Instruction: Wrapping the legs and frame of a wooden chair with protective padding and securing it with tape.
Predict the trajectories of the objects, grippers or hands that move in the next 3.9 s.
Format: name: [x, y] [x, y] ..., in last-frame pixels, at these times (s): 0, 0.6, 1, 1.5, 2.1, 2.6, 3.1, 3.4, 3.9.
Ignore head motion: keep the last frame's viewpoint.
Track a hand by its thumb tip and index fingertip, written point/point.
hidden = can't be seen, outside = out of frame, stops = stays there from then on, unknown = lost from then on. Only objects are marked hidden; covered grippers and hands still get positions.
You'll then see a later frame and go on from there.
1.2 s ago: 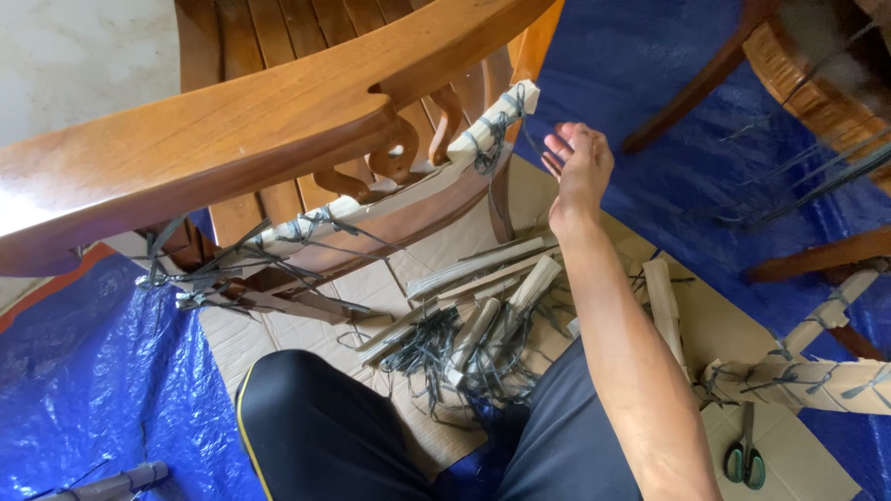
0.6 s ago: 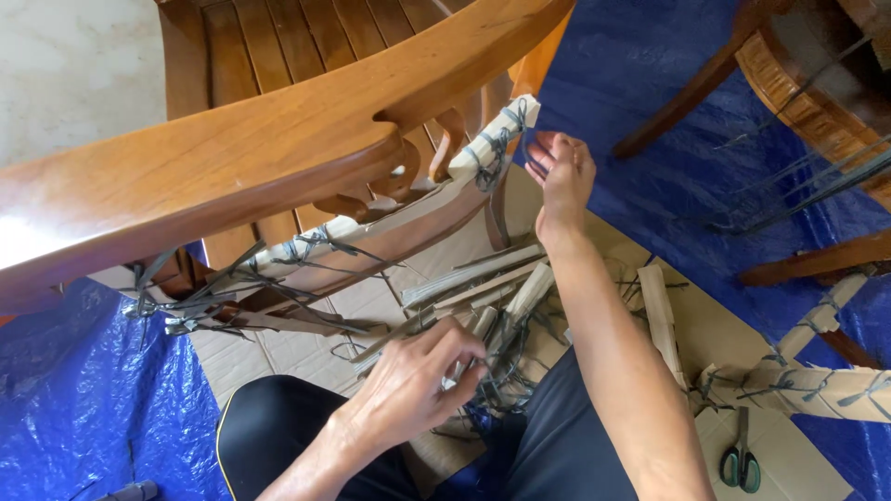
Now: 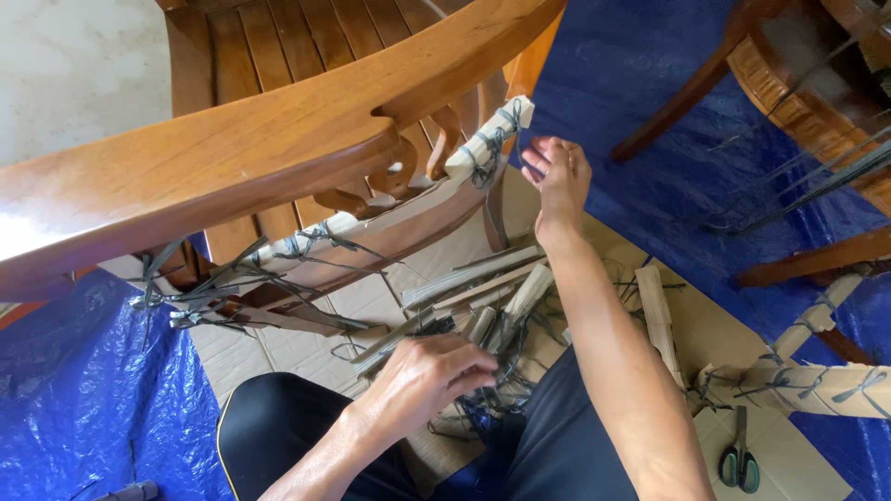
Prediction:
left hand: [490, 383]/[487, 367] [494, 377]/[490, 365] [495, 379]/[491, 367] [494, 378]/[490, 367] [494, 380]/[491, 367] [494, 380]/[491, 366] [494, 379]/[490, 363] [491, 376]/[489, 362] [468, 351]/[465, 339]

